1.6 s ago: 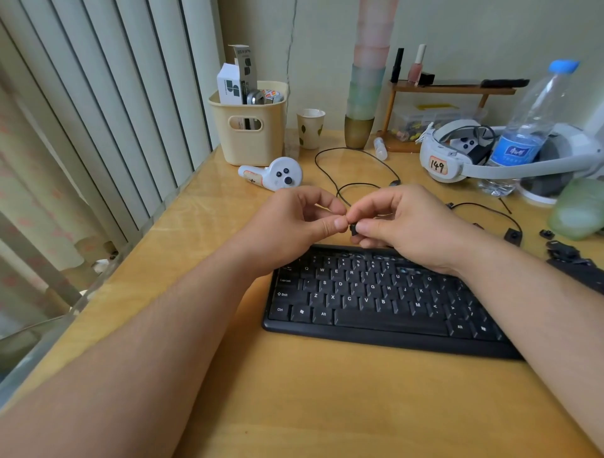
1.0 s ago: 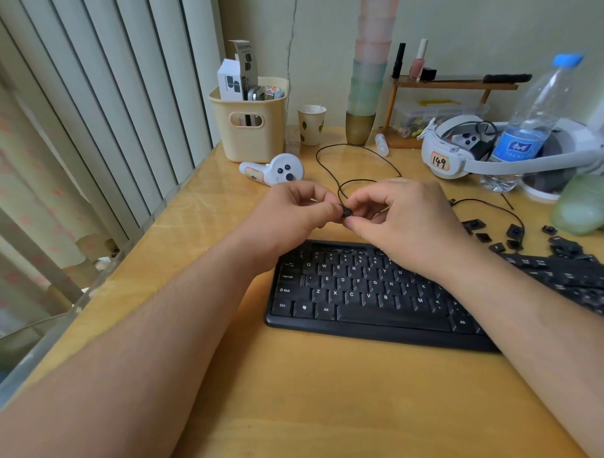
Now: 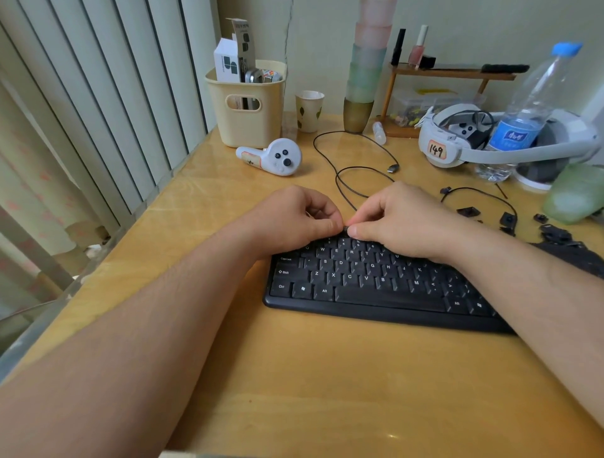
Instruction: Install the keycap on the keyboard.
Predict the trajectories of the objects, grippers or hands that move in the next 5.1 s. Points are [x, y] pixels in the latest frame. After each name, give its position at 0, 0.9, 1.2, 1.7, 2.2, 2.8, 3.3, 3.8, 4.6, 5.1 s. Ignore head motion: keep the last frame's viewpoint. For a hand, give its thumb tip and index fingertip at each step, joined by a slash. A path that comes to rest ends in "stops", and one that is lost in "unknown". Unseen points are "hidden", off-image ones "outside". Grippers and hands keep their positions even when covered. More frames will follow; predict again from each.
left hand: [344, 224]/[342, 227] [344, 227]/[339, 230] [342, 222]/[339, 228] [344, 221]/[341, 229] [341, 227]/[337, 226] [331, 202]/[334, 211] [347, 224]/[340, 228] [365, 203]/[344, 214] [384, 212]/[382, 185] [376, 191]/[378, 192]
right hand: [345, 229]/[346, 232] [344, 230]/[346, 232] [341, 229]/[346, 230] [341, 235]/[345, 231] [340, 230]/[350, 228] [339, 232]/[355, 226] [434, 174]/[436, 171] [430, 222]/[390, 231] [382, 197]/[382, 189] [384, 201]/[366, 180]

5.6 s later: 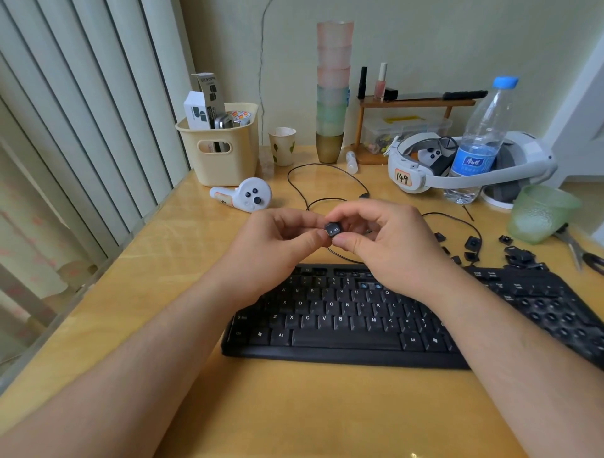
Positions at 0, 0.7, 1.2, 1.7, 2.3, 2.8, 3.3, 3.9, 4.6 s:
black keycap: [333, 229] [325, 231] [377, 270] [362, 276] [364, 282] [363, 283] hidden hidden hidden
left hand: [324, 235]/[334, 230] [315, 230]/[322, 227] [320, 253]/[342, 253] [326, 273]/[359, 267] [332, 281]/[367, 274] [332, 283]/[367, 275] [319, 267]/[350, 258] [307, 251]/[331, 252] [373, 272]/[370, 271]
right hand: [331, 239]/[324, 220] [329, 241]/[322, 224] [374, 279]/[373, 264] [361, 284]/[362, 274] [362, 286]/[363, 278] [358, 287]/[362, 281] [359, 283]/[364, 284] [362, 274]/[369, 272] [421, 220]/[425, 218]

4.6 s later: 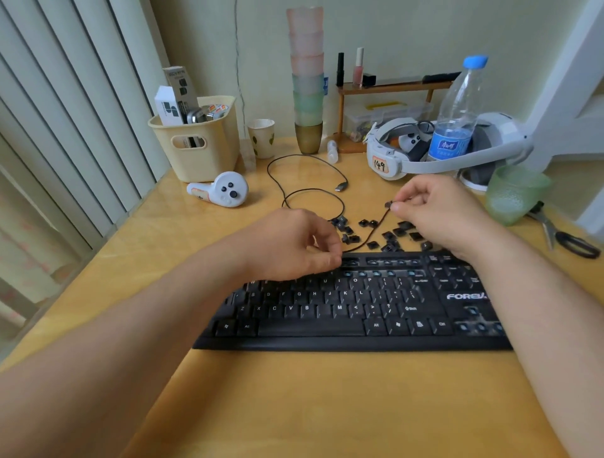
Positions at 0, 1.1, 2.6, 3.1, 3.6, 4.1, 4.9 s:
left hand: [340, 261]/[338, 259] [320, 234]/[319, 237] [346, 225]/[347, 207] [342, 222]/[338, 201] [342, 232]/[329, 214] [330, 212]/[331, 209] [330, 210]/[334, 214]
right hand: [391, 206]/[394, 205] [377, 242]/[377, 244] [345, 209]/[342, 204] [350, 211]/[341, 192] [346, 217]/[337, 204] [344, 211]/[342, 200] [340, 221]/[330, 207]

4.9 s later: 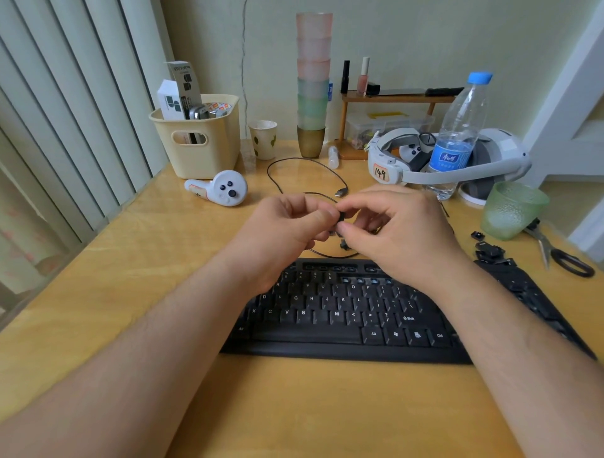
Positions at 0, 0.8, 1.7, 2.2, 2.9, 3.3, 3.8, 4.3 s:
black keycap: [341, 216] [345, 275] [344, 275] hidden hidden hidden hidden hidden
black keycap: hidden hidden hidden hidden [370, 249] [370, 250] [357, 219] [349, 223]
left hand: [332, 213]/[336, 218] [325, 241]/[327, 240] [336, 261]/[336, 255] [321, 248]/[329, 250] [324, 250]/[332, 252] [325, 249]/[332, 250] [353, 230]/[348, 212] [352, 236]/[346, 217]
right hand: [342, 225]/[333, 211] [342, 276]/[343, 275] [339, 276]/[348, 270] [338, 272]/[351, 267] [398, 233]/[389, 230] [373, 250]/[392, 254] [357, 215]/[358, 218] [353, 218]/[354, 219]

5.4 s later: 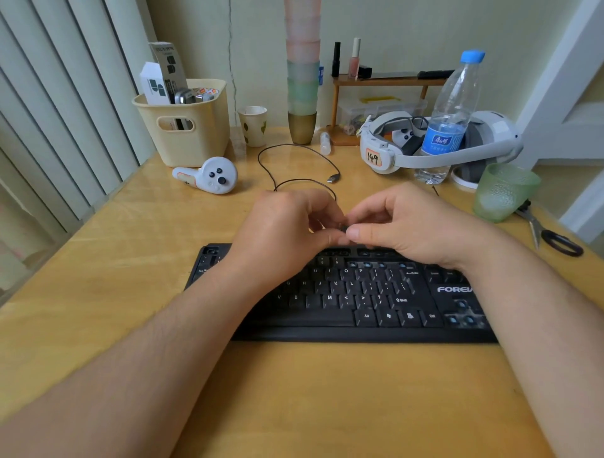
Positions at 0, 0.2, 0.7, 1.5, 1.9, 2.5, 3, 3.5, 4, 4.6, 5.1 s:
black keycap: [344, 228] [355, 249] [349, 259] hidden hidden hidden hidden hidden hidden hidden hidden
black keycap: hidden hidden hidden hidden hidden hidden [347, 230] [352, 190] stops
left hand: [351, 240]/[339, 224] [341, 235]/[336, 219] [345, 240]/[336, 241] [335, 234]/[326, 237] [346, 241]/[336, 245] [360, 250]/[342, 251] [342, 219]/[334, 227] [356, 202]/[342, 192] [350, 193]/[350, 174] [330, 200]/[360, 166] [341, 184]/[342, 189]
right hand: [346, 234]/[342, 228] [354, 251]/[350, 248] [349, 263]/[350, 258] [345, 257]/[363, 252] [347, 256]/[365, 251] [395, 196]/[407, 191] [349, 233]/[353, 233] [355, 188]/[348, 189] [355, 191]/[348, 184] [348, 204]/[346, 177] [349, 204]/[352, 183]

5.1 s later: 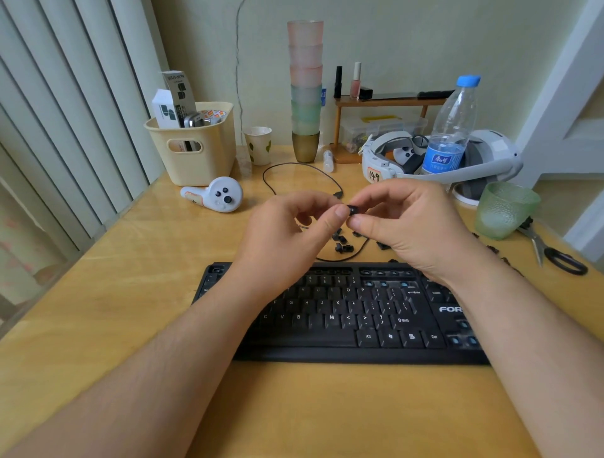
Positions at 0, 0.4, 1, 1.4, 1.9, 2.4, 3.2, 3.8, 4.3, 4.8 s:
black keycap: [352, 211] [344, 221] [341, 249] [346, 249] [373, 263] [364, 269] hidden hidden hidden hidden
left hand: [342, 207]/[343, 211] [334, 215]/[330, 226] [265, 251]/[262, 255] [272, 253]/[268, 260] [279, 250]/[272, 258] [362, 256]/[355, 260] [367, 268]/[356, 266] [348, 253]/[345, 258] [287, 227]/[292, 232] [316, 234]/[318, 221]
right hand: [349, 225]/[352, 205] [344, 231]/[340, 220] [340, 256]/[342, 249] [343, 256]/[346, 249] [370, 271]/[370, 261] [360, 276]/[363, 266] [362, 272]/[363, 264] [361, 271]/[366, 261] [354, 235]/[344, 233] [347, 223]/[341, 210]

